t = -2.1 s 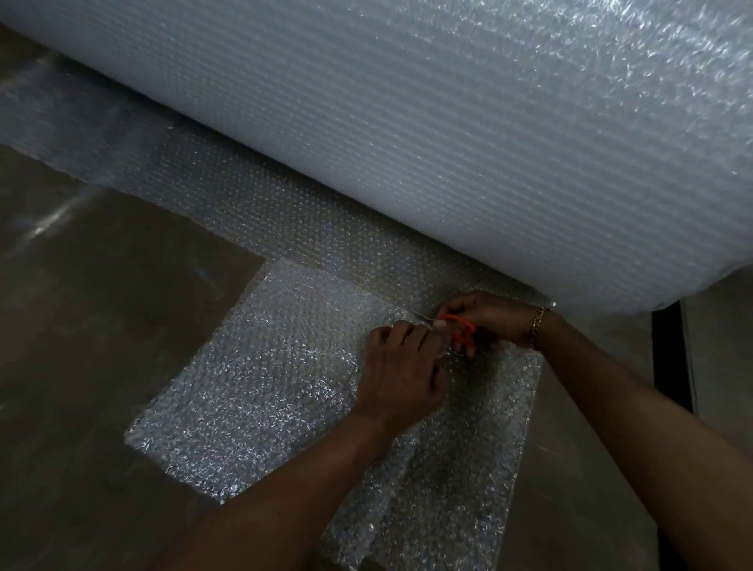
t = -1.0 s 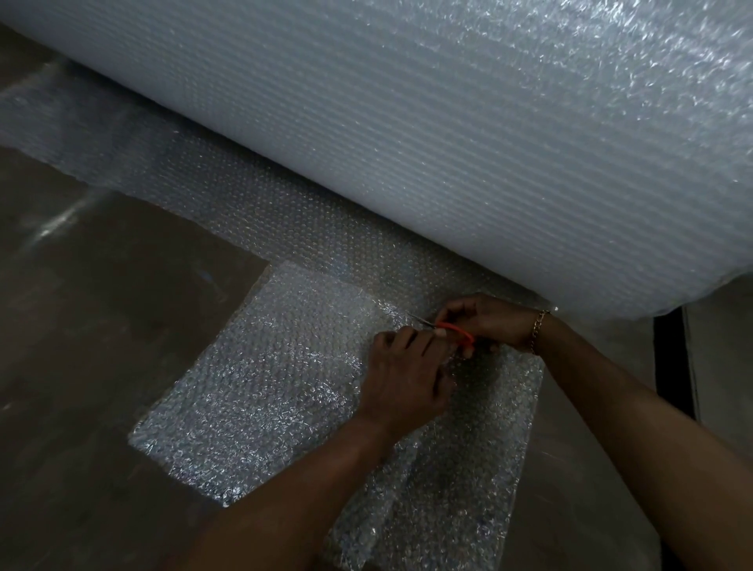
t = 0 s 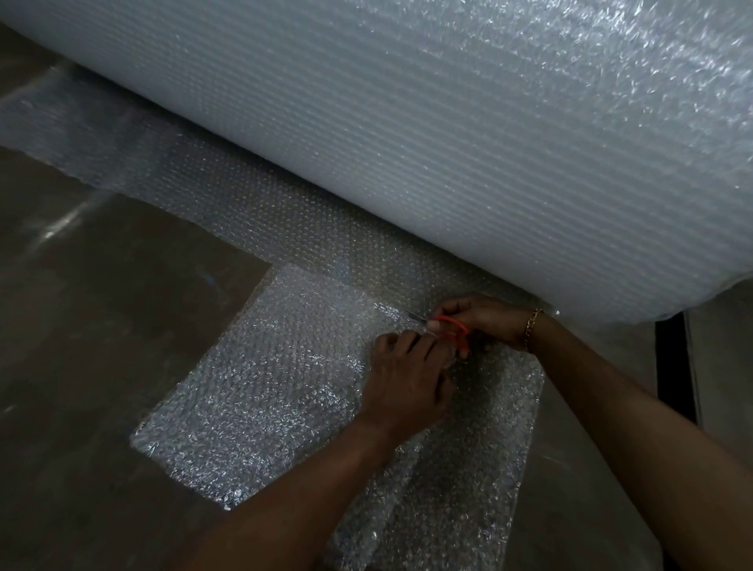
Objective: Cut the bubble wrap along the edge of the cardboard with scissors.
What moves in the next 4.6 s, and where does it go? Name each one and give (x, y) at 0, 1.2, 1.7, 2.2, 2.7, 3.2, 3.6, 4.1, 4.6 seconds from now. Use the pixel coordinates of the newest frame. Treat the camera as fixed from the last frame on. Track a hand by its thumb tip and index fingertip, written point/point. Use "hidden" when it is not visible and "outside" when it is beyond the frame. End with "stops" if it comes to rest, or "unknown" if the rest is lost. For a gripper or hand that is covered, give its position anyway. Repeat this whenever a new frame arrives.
orange-handled scissors: (444, 326) (432, 324) (430, 321) (430, 323) (429, 322) (425, 319) stops
right hand: (427, 323)/(429, 330) (416, 321)/(419, 327) (422, 317)/(422, 323) (417, 322)/(417, 328) (413, 320)/(417, 326) (407, 317)/(414, 323) (411, 322)/(413, 324) (406, 321)/(412, 324) (402, 314)/(411, 322)

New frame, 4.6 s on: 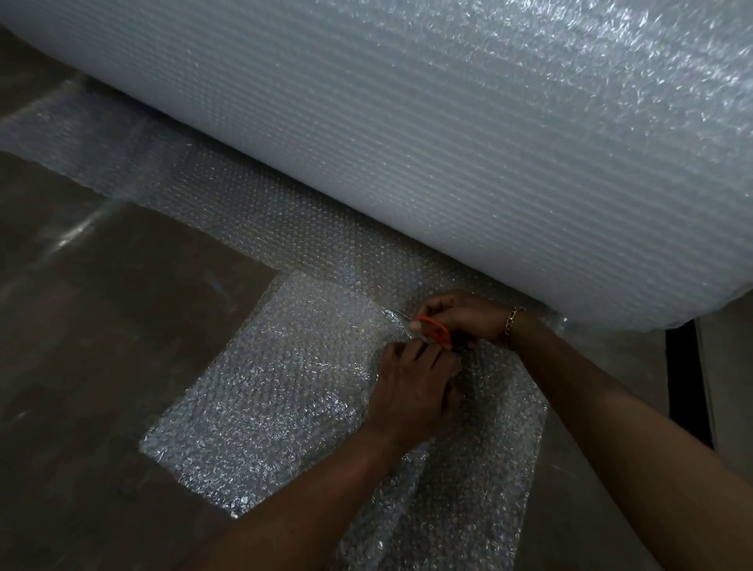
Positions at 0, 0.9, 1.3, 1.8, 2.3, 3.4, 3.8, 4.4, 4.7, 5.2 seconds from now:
orange-handled scissors: (427, 325) (425, 320) (431, 323) (442, 320) (447, 331) (449, 353) (426, 345) (410, 345) (438, 328) (419, 314)
bubble wrap sheet: (312, 407) (312, 407) (312, 407) (312, 407) (306, 415) (301, 417) (298, 420) (299, 414) (292, 411) (292, 406)
left hand: (451, 385)/(452, 367) (453, 384)/(451, 367) (454, 382)/(451, 366) (450, 380)/(451, 360) (443, 370)/(443, 353) (413, 349)/(408, 352) (376, 351)/(370, 365) (391, 324)/(377, 323) (382, 328)/(376, 328) (382, 335)/(377, 329)
right hand: (408, 322)/(418, 329) (402, 319)/(415, 326) (413, 321)/(422, 329) (425, 314)/(429, 326) (430, 322)/(434, 332) (438, 338)/(432, 342) (413, 332)/(413, 334) (395, 337)/(398, 330) (426, 322)/(425, 336) (401, 306)/(406, 320)

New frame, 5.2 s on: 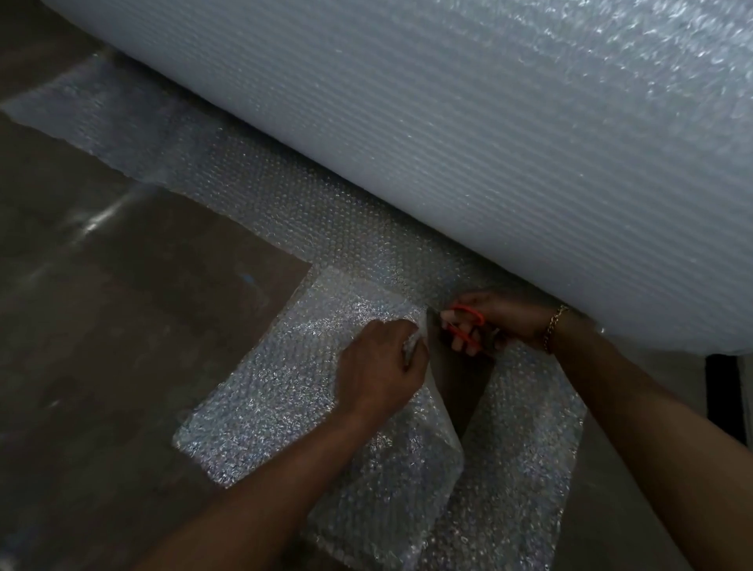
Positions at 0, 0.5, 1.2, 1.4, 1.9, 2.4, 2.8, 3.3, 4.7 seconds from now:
right hand: (442, 311)/(444, 325) (439, 318)/(441, 324) (442, 318)/(444, 323) (438, 317)/(443, 325) (442, 324)/(444, 326) (440, 317)/(444, 330) (445, 323)/(448, 327) (452, 327)/(451, 330) (429, 313)/(430, 323)

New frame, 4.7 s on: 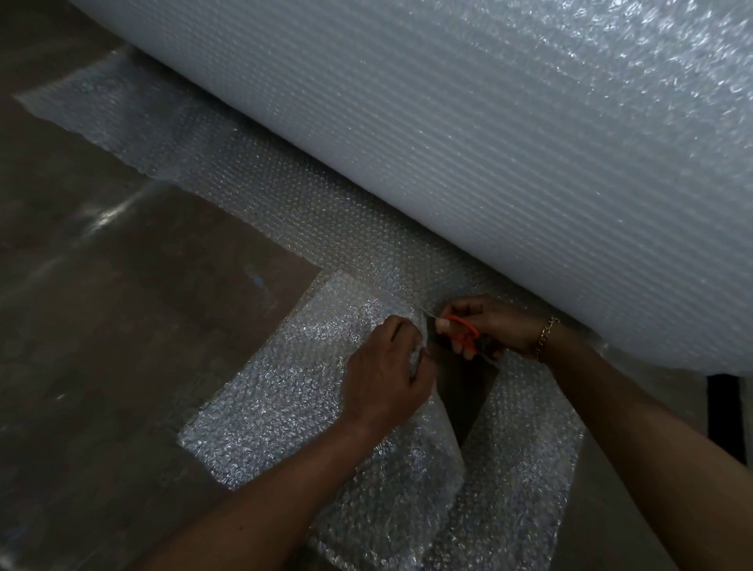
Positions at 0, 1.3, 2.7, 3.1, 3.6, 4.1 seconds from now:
orange-handled scissors: (453, 324) (448, 319) (440, 316) (435, 311) (436, 312) (442, 315)
left hand: (426, 349)/(415, 343) (425, 352)/(416, 344) (423, 352)/(415, 347) (423, 353)/(416, 346) (425, 355)/(416, 344) (444, 348)/(417, 331)
right hand: (437, 321)/(437, 332) (431, 313)/(435, 327) (425, 316)/(430, 323) (417, 306)/(425, 318) (416, 306)/(424, 320) (421, 310)/(430, 324)

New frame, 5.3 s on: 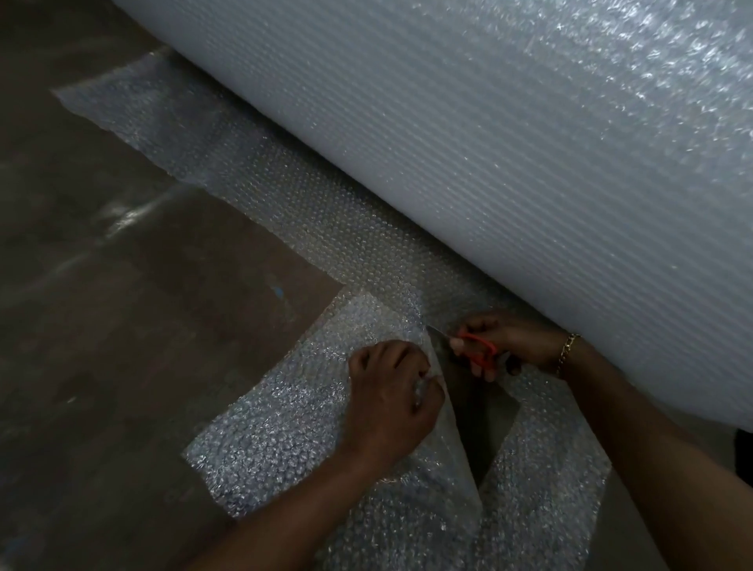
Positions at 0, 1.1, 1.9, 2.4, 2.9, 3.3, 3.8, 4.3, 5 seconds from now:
orange-handled scissors: (468, 344) (447, 337) (446, 336) (441, 330) (441, 333) (436, 330) (434, 328) (436, 329) (430, 326)
right hand: (448, 341)/(455, 352) (429, 334)/(438, 345) (428, 335)/(438, 342) (419, 325)/(432, 337) (423, 335)/(433, 339) (414, 328)/(427, 335) (411, 327)/(427, 333) (417, 333)/(428, 335) (407, 327)/(421, 331)

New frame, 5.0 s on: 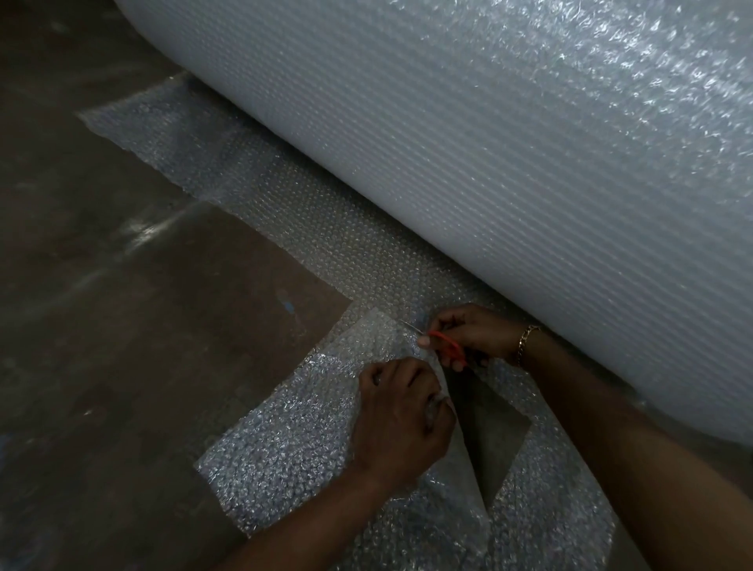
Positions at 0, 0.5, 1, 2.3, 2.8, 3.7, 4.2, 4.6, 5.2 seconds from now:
orange-handled scissors: (439, 340) (436, 339) (434, 337) (420, 331) (420, 330) (421, 329) (419, 329) (419, 327) (413, 321)
right hand: (416, 342)/(429, 346) (414, 340)/(427, 344) (416, 344)/(429, 344) (398, 330)/(415, 335) (396, 328)/(416, 335) (401, 335)/(413, 334) (395, 329)/(411, 333) (400, 333)/(413, 333) (393, 326)/(407, 327)

